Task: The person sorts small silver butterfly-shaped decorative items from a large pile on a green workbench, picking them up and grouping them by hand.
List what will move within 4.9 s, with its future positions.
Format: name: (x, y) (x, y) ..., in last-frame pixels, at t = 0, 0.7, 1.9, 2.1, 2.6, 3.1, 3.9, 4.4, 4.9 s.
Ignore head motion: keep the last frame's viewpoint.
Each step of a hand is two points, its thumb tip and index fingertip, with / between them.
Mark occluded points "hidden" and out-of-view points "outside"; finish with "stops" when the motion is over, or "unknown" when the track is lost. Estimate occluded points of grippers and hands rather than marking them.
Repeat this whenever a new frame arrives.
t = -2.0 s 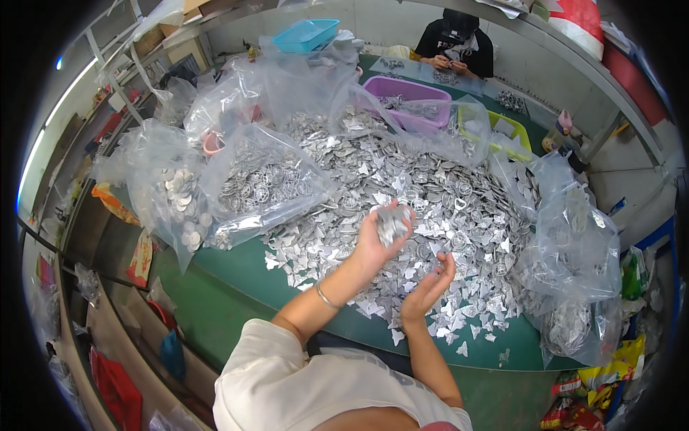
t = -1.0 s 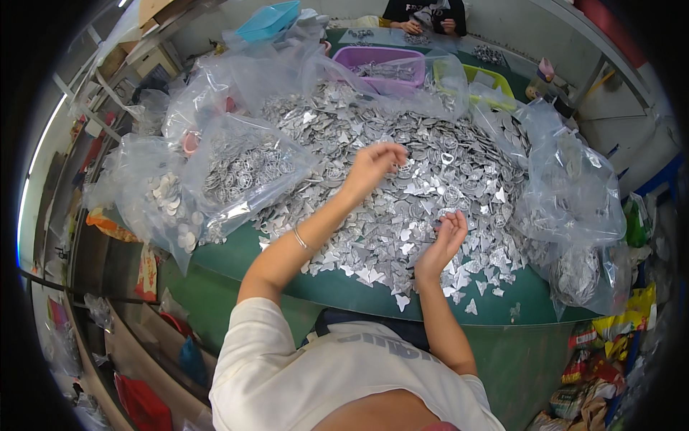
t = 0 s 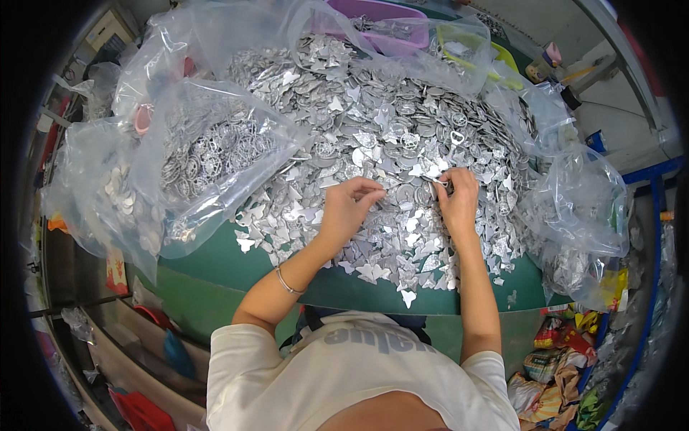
silver leaf-shaped piece: hidden (400, 199) (386, 191) (387, 193) hidden hidden hidden hidden hidden
silver bottle-opener-shaped piece: (456, 137) (456, 137) (456, 137) (456, 137) (456, 137) (456, 137) (456, 137) (469, 150) hidden
left hand: (381, 193)/(379, 190) (386, 196)/(389, 191) (378, 191)/(382, 181) (378, 192)/(384, 182) (370, 191)/(376, 181) (368, 192)/(374, 181) (365, 191)/(365, 167) (382, 196)/(384, 174) (375, 183)/(403, 190)
right hand: (439, 184)/(444, 177) (438, 190)/(433, 185) (464, 163)/(463, 166) (484, 174)/(481, 177) (521, 222)/(515, 227) (586, 196)/(594, 189) (467, 157)/(475, 149) (459, 141)/(466, 146) (381, 215)/(374, 184)

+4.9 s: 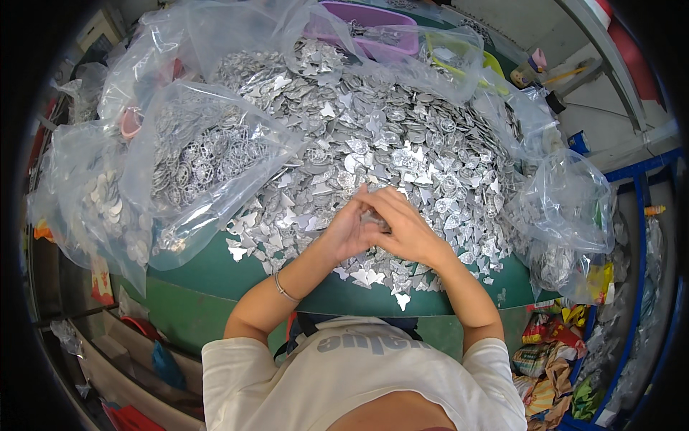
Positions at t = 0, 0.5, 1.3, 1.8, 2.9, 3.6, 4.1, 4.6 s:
silver bottle-opener-shaped piece: hidden hidden hidden (400, 219) (364, 226) (364, 228) (364, 224) (377, 227)
left hand: (368, 189)/(395, 196) (376, 222)/(387, 189) (412, 264)/(417, 213) (383, 216)/(362, 175) (376, 200)/(383, 193) (373, 198)/(382, 191) (371, 199)/(381, 193) (377, 205)/(384, 193)
right hand: (375, 221)/(369, 190) (408, 189)/(413, 196) (389, 220)/(379, 210) (391, 223)/(384, 215) (423, 163)/(420, 159) (452, 195)/(445, 193) (563, 204)/(564, 195) (456, 234)/(468, 213)

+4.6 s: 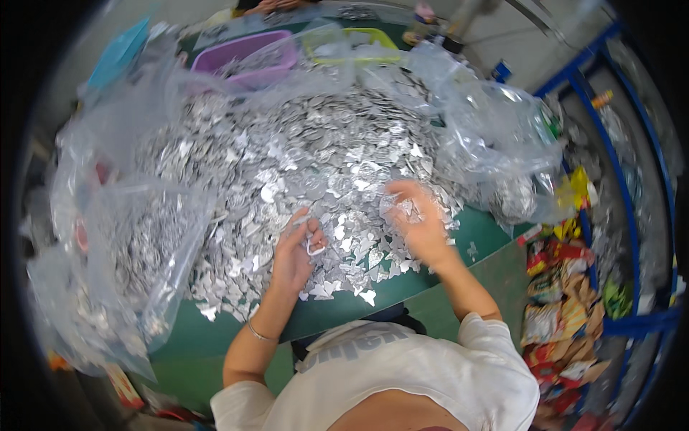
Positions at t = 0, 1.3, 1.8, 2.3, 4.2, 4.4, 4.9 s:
left hand: (301, 223)/(306, 208) (333, 261)/(335, 246) (347, 275)/(351, 252) (350, 251)/(355, 242) (303, 223)/(304, 223) (296, 224)/(298, 230) (312, 245)/(310, 239)
right hand: (385, 215)/(388, 191) (525, 114)/(529, 113) (432, 225)/(434, 217) (406, 215)/(407, 211) (352, 235)/(354, 228) (349, 237)/(352, 229) (387, 201)/(385, 205)

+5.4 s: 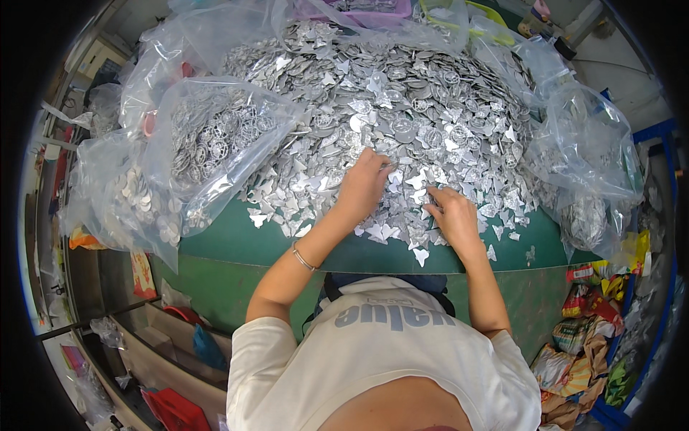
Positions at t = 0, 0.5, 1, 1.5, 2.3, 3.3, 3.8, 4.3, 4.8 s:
handful of silver butterfly pieces: hidden hidden hidden hidden (372, 175) (376, 184) (378, 189) (380, 197) (383, 204)
left hand: (390, 169)/(386, 162) (381, 171)/(385, 167) (408, 196)/(402, 188) (378, 162)/(383, 152) (355, 154)/(373, 157) (411, 212)/(409, 194) (380, 167)/(389, 169) (398, 199)/(418, 198) (368, 177)/(383, 181)
right hand: (427, 207)/(430, 190) (445, 203)/(451, 203) (445, 202)/(446, 192) (477, 185)/(473, 180) (457, 213)/(461, 206) (448, 190)/(452, 187) (446, 199)/(434, 203) (402, 204)/(402, 199) (424, 226)/(432, 220)

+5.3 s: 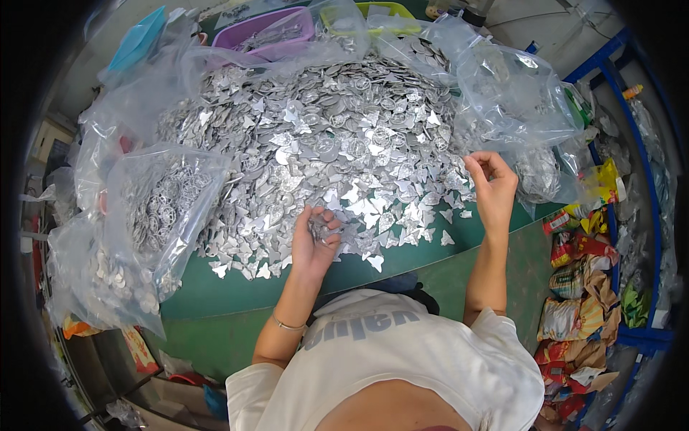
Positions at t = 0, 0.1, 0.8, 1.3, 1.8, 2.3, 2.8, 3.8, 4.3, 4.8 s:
handful of silver butterfly pieces: (320, 227) (321, 229) (326, 235) (320, 241) (315, 242) stops
left hand: (307, 206)/(318, 211) (309, 206)/(320, 212) (316, 208)/(324, 215) (314, 212)/(320, 225) (305, 214)/(316, 228) (305, 217)/(312, 232) (300, 218)/(306, 231) stops
right hand: (461, 162)/(464, 162) (449, 168)/(453, 167) (456, 160)/(459, 150) (401, 216)/(406, 205) (369, 247)/(367, 230) (384, 205)/(379, 202) (350, 242)/(355, 227) (360, 201)/(357, 199) (333, 185)/(331, 183) (314, 197)/(315, 182)

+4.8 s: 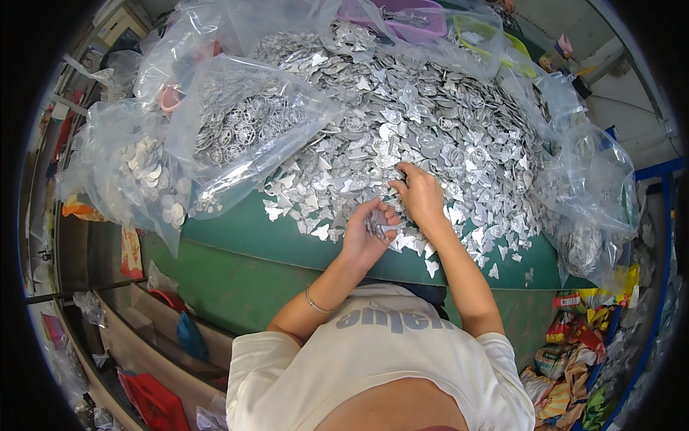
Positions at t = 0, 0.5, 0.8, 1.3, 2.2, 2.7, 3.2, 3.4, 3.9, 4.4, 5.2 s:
handful of silver butterfly pieces: (378, 224) (378, 224) (378, 223) (410, 204) (397, 195) (367, 48) hidden hidden hidden hidden hidden
left hand: (375, 198)/(379, 208) (376, 198)/(380, 208) (376, 198)/(380, 208) (389, 183)/(404, 183) (391, 174)/(398, 173) (350, 32)/(355, 33) (385, 79)/(390, 65) (380, 199)/(387, 181) (368, 207)/(372, 190) (354, 219)/(363, 209) (376, 231)/(385, 223)
right hand: (395, 182)/(401, 169) (402, 180)/(404, 165) (445, 155)/(434, 156) (428, 179)/(415, 175) (404, 211)/(397, 197) (419, 210)/(411, 211) (434, 209)/(429, 211) (431, 212)/(434, 206) (412, 220)/(418, 208) (408, 206)/(414, 193) (397, 216)/(403, 205)

